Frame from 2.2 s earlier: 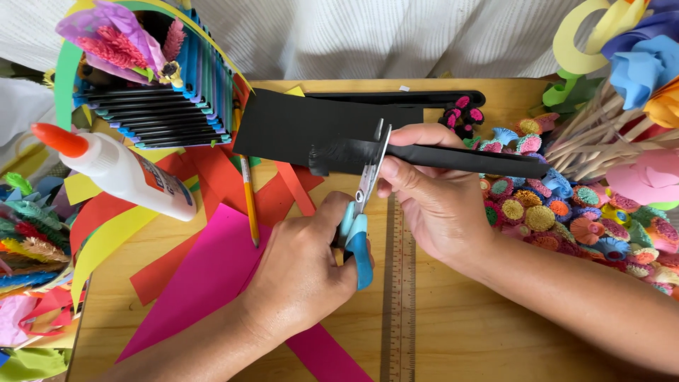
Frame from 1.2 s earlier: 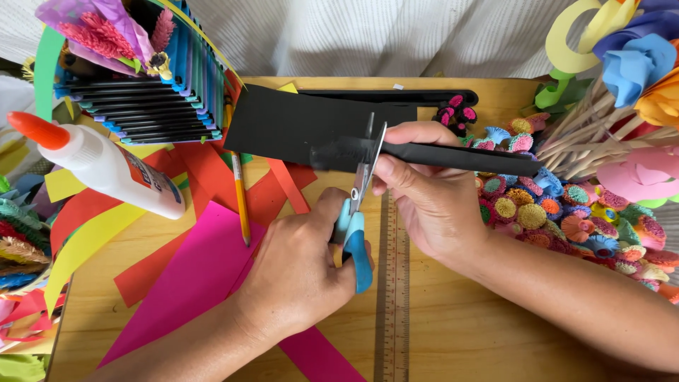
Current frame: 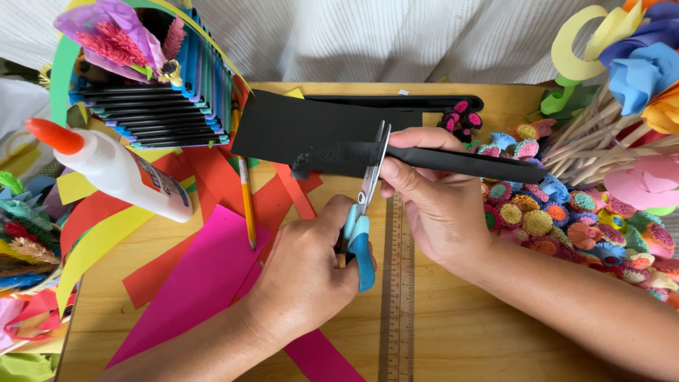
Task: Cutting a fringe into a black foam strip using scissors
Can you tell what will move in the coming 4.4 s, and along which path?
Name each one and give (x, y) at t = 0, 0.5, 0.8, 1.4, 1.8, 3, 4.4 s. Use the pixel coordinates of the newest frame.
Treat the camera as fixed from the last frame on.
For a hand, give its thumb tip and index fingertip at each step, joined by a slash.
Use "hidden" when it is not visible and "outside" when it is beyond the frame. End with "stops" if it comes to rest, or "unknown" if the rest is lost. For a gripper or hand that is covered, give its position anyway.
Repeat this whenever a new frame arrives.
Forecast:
blue-handled scissors: (363, 199) (363, 200) (363, 201) (362, 200) (361, 199) (363, 200) (339, 259)
fringed black foam strip: (424, 158) (425, 158) (423, 157) (422, 157) (423, 156) (420, 153) (396, 151)
left hand: (350, 256)/(353, 234) (350, 261)/(356, 232) (356, 254)/(357, 236) (356, 256)/(355, 232) (360, 254)/(353, 234) (362, 254)/(350, 243) (331, 164)/(334, 153)
right hand: (387, 168)/(396, 144) (387, 170)/(398, 144) (387, 169)/(397, 145) (386, 169)/(396, 144) (384, 168)/(398, 144) (384, 164)/(396, 140) (372, 157)/(369, 145)

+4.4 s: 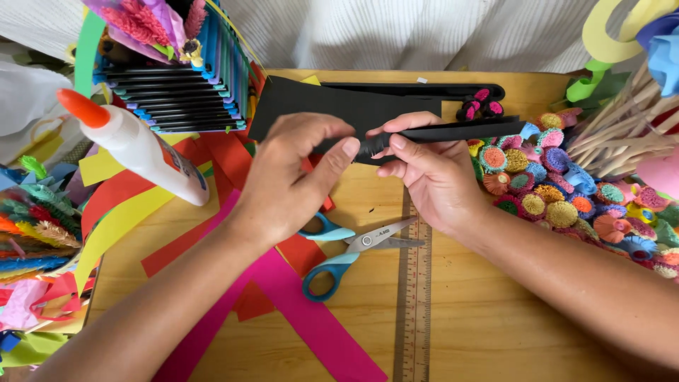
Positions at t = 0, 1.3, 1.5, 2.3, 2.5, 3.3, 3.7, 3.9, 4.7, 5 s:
fringed black foam strip: (419, 135) (426, 154) (427, 161) (430, 147) (429, 167) (431, 180) (434, 177) (439, 175) (433, 179) (438, 176)
left hand: (352, 147)/(354, 137) (352, 165)/(345, 170) (347, 163)/(345, 168) (350, 166)/(345, 173) (352, 168)/(345, 176) (354, 170)/(346, 176) stops
right hand: (393, 142)/(390, 129) (362, 181)/(362, 145) (363, 182)/(361, 144) (376, 177)/(358, 144) (364, 173)/(356, 148) (362, 182)/(352, 153) (370, 178)/(354, 150) (356, 183)/(350, 152) (357, 183)/(349, 153) (368, 170)/(355, 150)

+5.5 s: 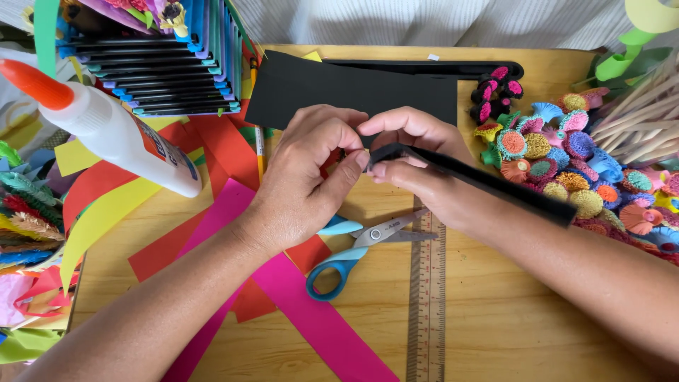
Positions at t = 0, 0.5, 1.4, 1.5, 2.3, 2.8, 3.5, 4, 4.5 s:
fringed black foam strip: (456, 169) (449, 176) (450, 164) (449, 163) (452, 160) (451, 154) (453, 163) stops
right hand: (373, 172)/(362, 135) (368, 172)/(361, 135) (373, 161)/(365, 129) (373, 159)/(365, 130) (378, 158)/(372, 128) (378, 158)/(370, 137) (371, 177)/(358, 135) (366, 174)/(357, 135) (372, 177)/(354, 139)

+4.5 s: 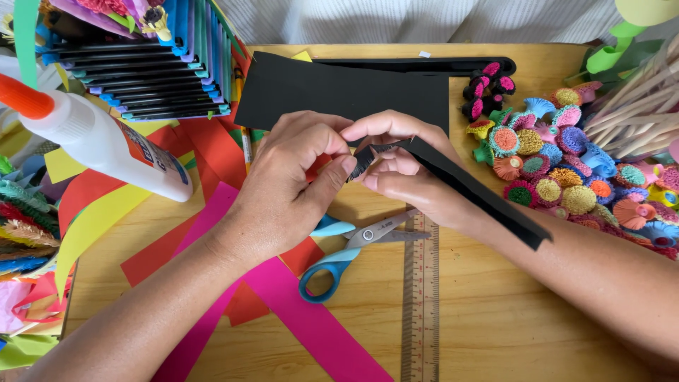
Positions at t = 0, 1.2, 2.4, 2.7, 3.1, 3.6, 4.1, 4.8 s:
right hand: (363, 178)/(345, 140) (359, 180)/(342, 140) (353, 178)/(345, 137) (353, 179)/(345, 137) (360, 176)/(349, 128) (354, 186)/(343, 131) (364, 159)/(352, 129) (352, 181)/(343, 135)

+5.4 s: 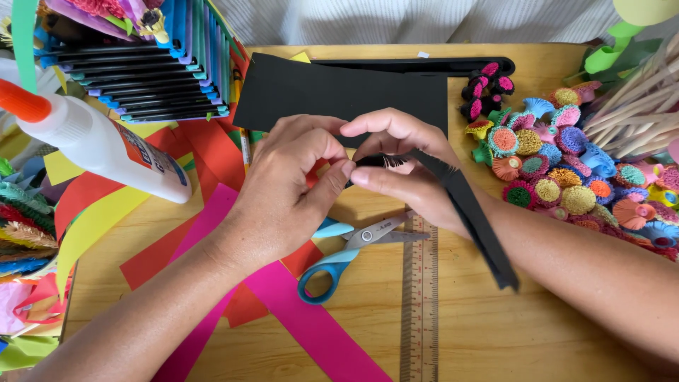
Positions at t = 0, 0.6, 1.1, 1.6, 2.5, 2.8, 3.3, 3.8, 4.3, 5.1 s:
blue-handled scissors: (360, 238) (360, 238) (360, 238) (360, 238) (360, 238) (361, 237) (358, 236) (372, 209) (382, 189) (388, 226)
fringed black foam strip: (437, 169) (422, 184) (419, 185) (452, 170) (415, 120) (396, 121) (395, 116) (438, 70) (476, 65) (490, 93)
wide black foam sheet: (343, 98) (343, 98) (343, 98) (343, 98) (343, 98) (343, 98) (343, 98) (354, 80) (374, 66) (335, 143)
left hand: (346, 165)/(339, 169) (350, 165)/(345, 168) (347, 163)/(342, 170) (328, 155)/(323, 161) (282, 138)/(272, 124) (337, 274)/(326, 250) (323, 251)/(319, 260) (347, 271)/(335, 220) (360, 262)/(361, 224) (361, 286)/(371, 208)
right hand: (352, 177)/(344, 136) (343, 183)/(337, 140) (366, 186)/(341, 139) (393, 146)/(368, 124) (401, 110)/(389, 104) (389, 125)/(384, 115) (391, 121)/(386, 108) (426, 81)/(424, 55) (464, 76)/(467, 48) (450, 113)/(442, 86)

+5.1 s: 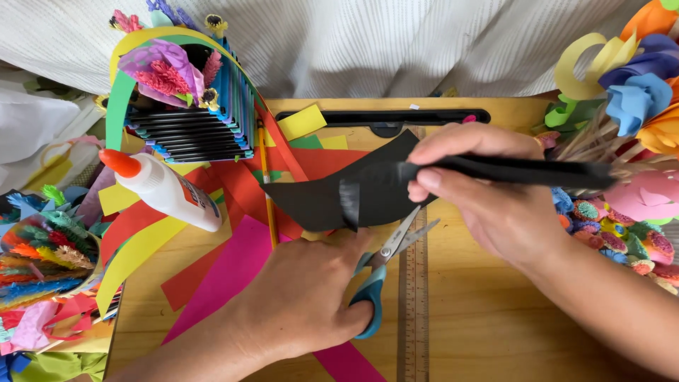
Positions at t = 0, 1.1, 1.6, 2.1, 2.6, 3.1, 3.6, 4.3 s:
blue-handled scissors: (382, 256) (327, 153) (379, 232) (374, 220) (375, 215) stops
fringed black foam strip: (451, 166) (426, 262) (458, 134) (447, 167) (438, 180) stops
left hand: (361, 304)/(369, 240) (341, 190)/(345, 180) (362, 284)/(362, 245) (377, 270)/(371, 226) (380, 266)/(368, 223) (359, 269)/(362, 230) (355, 269)/(360, 232) (350, 271)/(360, 236)
right hand: (424, 178)/(418, 159) (419, 294)/(411, 311) (426, 136)/(423, 114) (417, 171)/(419, 154) (407, 186)/(416, 170) stops

